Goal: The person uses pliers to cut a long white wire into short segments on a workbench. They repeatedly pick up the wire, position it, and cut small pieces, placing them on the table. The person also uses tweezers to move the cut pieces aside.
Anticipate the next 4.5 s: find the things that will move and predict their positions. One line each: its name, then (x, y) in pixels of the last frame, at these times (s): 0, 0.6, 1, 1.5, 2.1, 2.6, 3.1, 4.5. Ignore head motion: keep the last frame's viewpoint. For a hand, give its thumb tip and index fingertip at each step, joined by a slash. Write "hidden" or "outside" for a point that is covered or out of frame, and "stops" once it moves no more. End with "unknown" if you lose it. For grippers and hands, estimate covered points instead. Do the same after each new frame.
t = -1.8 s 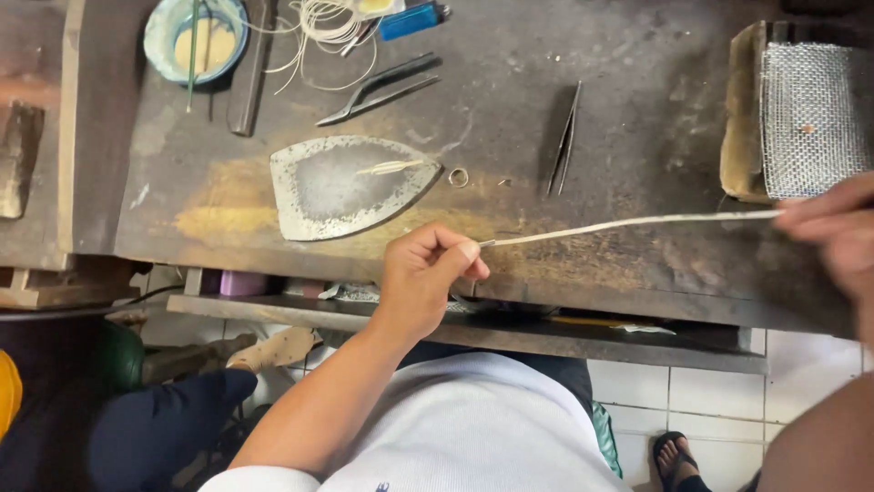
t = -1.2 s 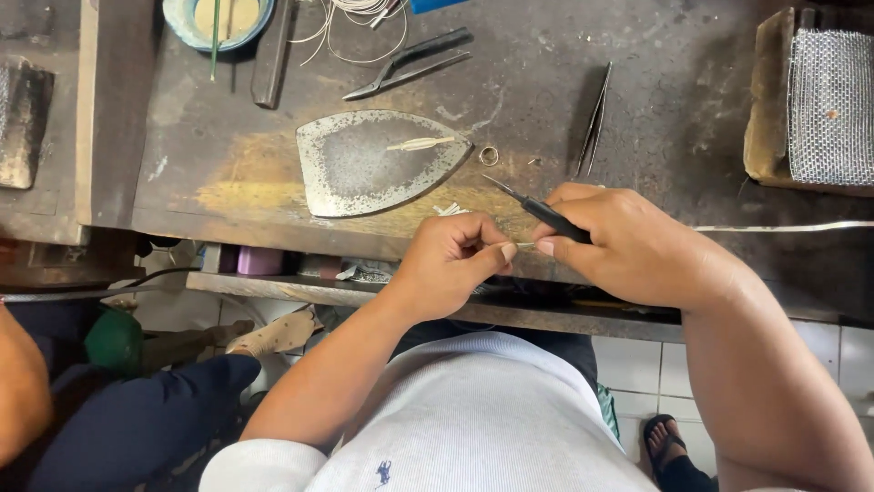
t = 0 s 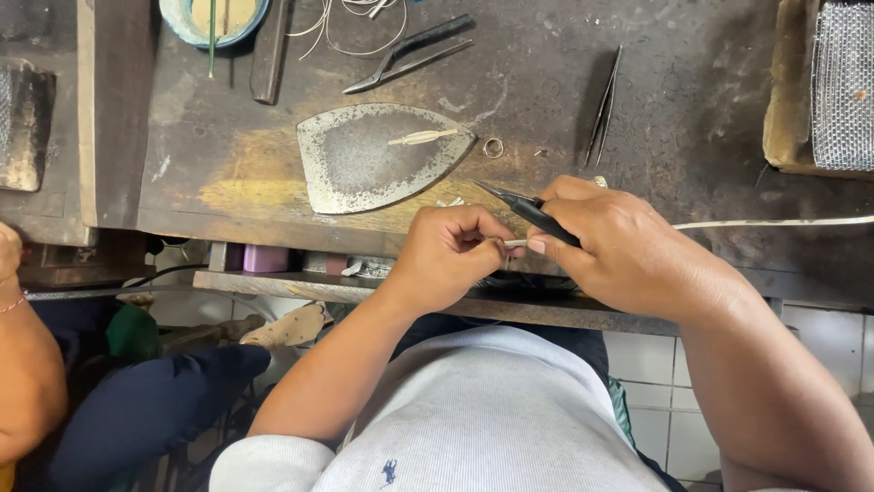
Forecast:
black-handled cutting pliers: (533, 215) (533, 217) (559, 211) (550, 214) (544, 218) (543, 219) (650, 221) (582, 334)
long flat white wire: (696, 225) (699, 227) (723, 226) (724, 227) (714, 229) (717, 231) (801, 232) (763, 278)
left hand: (505, 246)/(515, 252) (518, 252)/(513, 257) (516, 246)/(513, 254) (520, 244)/(516, 254) (498, 250)/(512, 253) (517, 258)/(524, 256) (542, 254)/(541, 259) (578, 289)/(578, 301)
right hand: (536, 236)/(561, 249) (537, 242)/(570, 253) (557, 243)/(548, 231) (550, 248)/(548, 239) (550, 243)/(571, 250) (554, 244)/(568, 251) (619, 261)/(616, 229) (564, 334)/(561, 353)

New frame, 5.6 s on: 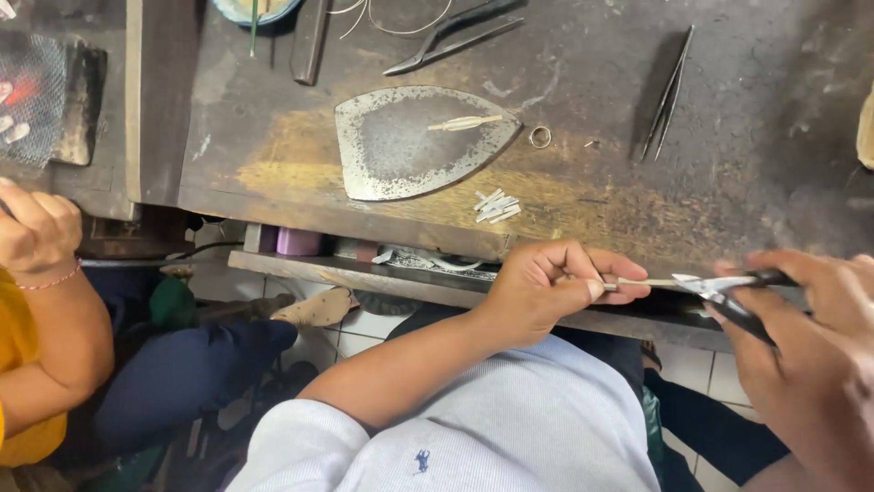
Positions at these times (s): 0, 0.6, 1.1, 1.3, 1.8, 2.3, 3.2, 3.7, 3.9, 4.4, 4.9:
black-handled cutting pliers: (731, 294) (704, 260) (672, 244) (658, 258) (647, 258) (618, 246) (623, 251) (631, 244) stops
long flat white wire: (658, 283) (657, 267) (830, 268) (821, 280) (825, 292) (803, 289) (803, 288) (815, 287) stops
short white wire piece: hidden hidden (556, 269) (576, 280) (582, 282) (571, 268) (584, 277) (566, 273) (575, 268) (578, 266) (588, 266)
left hand: (601, 284)/(590, 297) (490, 192)/(494, 185) (546, 273)/(551, 268) (564, 285)/(568, 279) (575, 285)/(561, 300) (565, 267)/(545, 286) (581, 283)/(582, 290) (555, 274)/(560, 272) (567, 273)/(569, 272) (571, 268)/(575, 271) (579, 263)/(585, 269)
right hand: (712, 289)/(729, 277) (683, 272)/(705, 272) (668, 266)/(693, 272) (657, 283)/(669, 281) (649, 285)/(672, 298) (624, 276)/(638, 270) (630, 279)/(648, 288) (636, 272)/(649, 282) (634, 274)/(650, 278) (636, 273)/(649, 274) (636, 270)/(658, 280)

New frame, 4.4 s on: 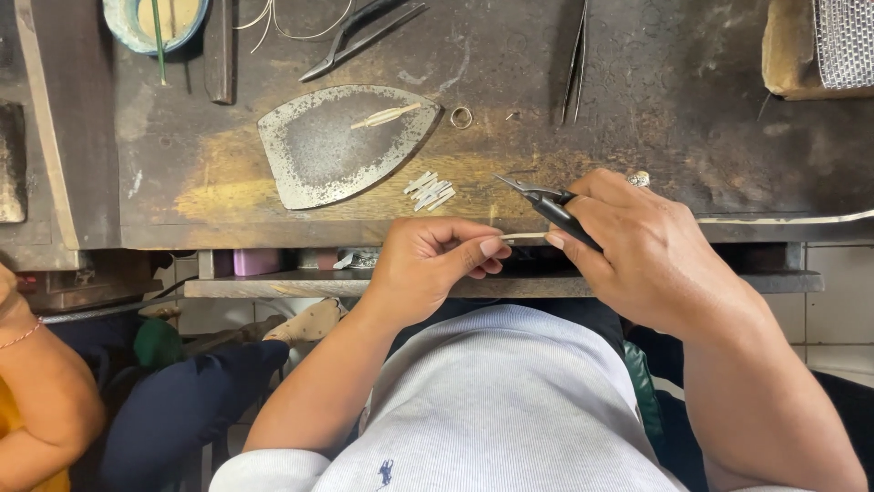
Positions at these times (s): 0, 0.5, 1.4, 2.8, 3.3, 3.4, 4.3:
black-handled cutting pliers: (549, 205) (549, 207) (532, 214) (524, 214) (519, 218) (521, 218) (546, 222)
long flat white wire: (713, 220) (710, 222) (705, 221) (702, 227) (706, 230) (705, 231) (735, 224)
short white wire piece: (504, 239) (513, 237) (516, 245) (517, 245) (519, 249) (526, 251) (534, 248)
left hand: (496, 242)/(503, 244) (503, 236)/(512, 241) (502, 250)/(526, 237) (502, 252)/(520, 251) (517, 254)/(519, 260) (514, 254)/(519, 260) (523, 250)/(519, 258)
right hand: (555, 236)/(573, 234) (553, 233)/(580, 239) (542, 241)/(576, 255) (552, 241)/(569, 254) (542, 245)/(569, 257) (550, 246)/(561, 256) (554, 244)/(582, 256)

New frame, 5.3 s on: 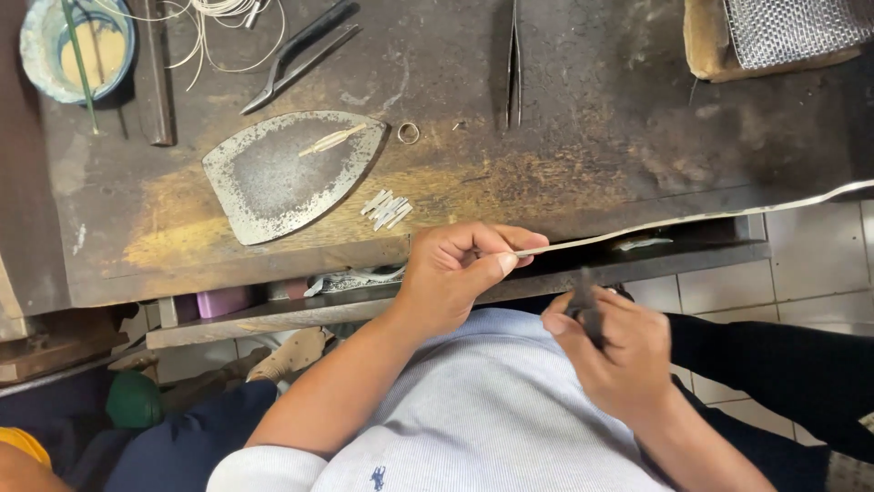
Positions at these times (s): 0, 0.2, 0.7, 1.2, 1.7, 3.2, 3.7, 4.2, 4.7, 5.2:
black-handled cutting pliers: (587, 306) (557, 306) (556, 308) (555, 311) (583, 311) hidden hidden hidden (485, 184) (511, 174)
long flat white wire: (696, 217) (712, 225) (724, 233) (718, 235) (699, 226) (803, 222) hidden hidden hidden hidden
short white wire piece: (522, 254) (533, 263) (545, 271) (545, 278) (533, 263) hidden hidden hidden hidden hidden
thin coiled white wire: hidden hidden hidden hidden hidden hidden hidden hidden (723, 82) (700, 98)
left hand: (515, 256)/(509, 269) (522, 266)/(523, 274) (533, 275)/(535, 283) (533, 282)/(524, 299) (526, 268)/(514, 282) (345, 206)/(352, 199) (356, 197)/(364, 202) (348, 202)/(354, 194) (342, 225)/(359, 222) (397, 241)/(406, 226)
right hand: (553, 311)/(561, 340) (535, 316)/(540, 330) (537, 319)/(532, 316) (538, 320)/(551, 354) (563, 321)/(573, 346) outside unknown

